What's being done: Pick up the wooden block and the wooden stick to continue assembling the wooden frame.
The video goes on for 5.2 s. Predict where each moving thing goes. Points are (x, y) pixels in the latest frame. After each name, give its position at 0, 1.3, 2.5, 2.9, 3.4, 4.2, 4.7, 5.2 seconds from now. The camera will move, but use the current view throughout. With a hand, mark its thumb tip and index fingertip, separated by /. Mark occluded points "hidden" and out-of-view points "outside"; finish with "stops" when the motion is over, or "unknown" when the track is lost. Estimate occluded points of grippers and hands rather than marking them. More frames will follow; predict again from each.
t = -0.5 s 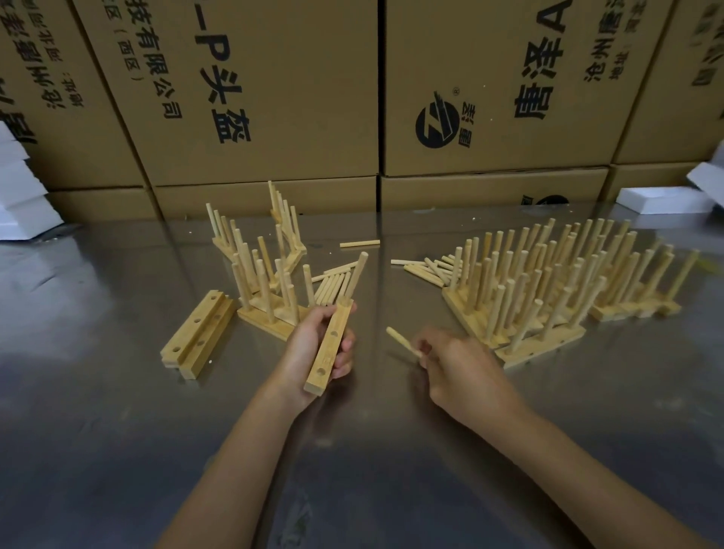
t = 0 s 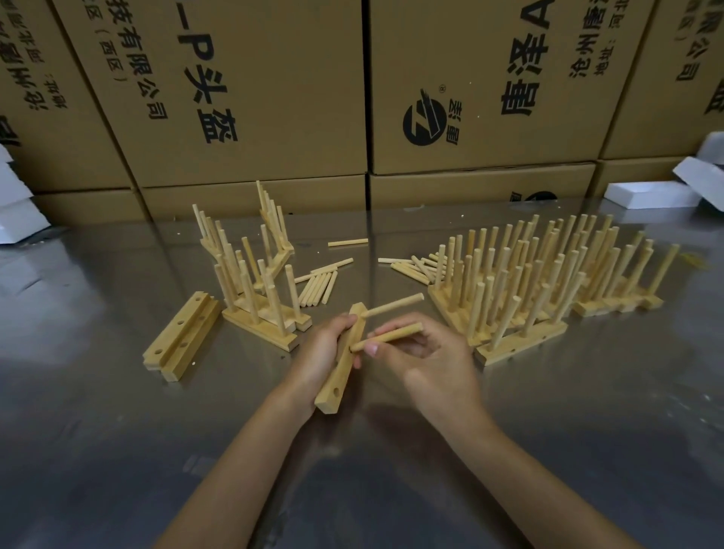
wooden block with holes and a peg: (343, 359) (325, 348) (311, 341) (325, 344) (328, 347) (322, 334) (356, 323) (298, 381)
wooden stick: (387, 336) (360, 317) (335, 297) (368, 330) (371, 333) (362, 310) (381, 288) (293, 344)
pale wooden stick: hidden hidden (362, 340) (347, 380) (345, 384) (383, 346) (424, 313) (336, 359)
left hand: (351, 314)/(367, 337) (331, 308)/(341, 322) (315, 303)/(333, 308) (323, 301)/(329, 292) (320, 302)/(324, 290) (302, 300)/(305, 291) (287, 285)/(316, 291) (183, 281)/(225, 281)
right hand: (368, 348)/(376, 340) (379, 318)/(380, 302) (360, 339)/(360, 337) (346, 383)/(335, 374) (344, 381)/(338, 387) (336, 378)/(350, 388) (396, 346)/(398, 347) (331, 394)/(338, 384)

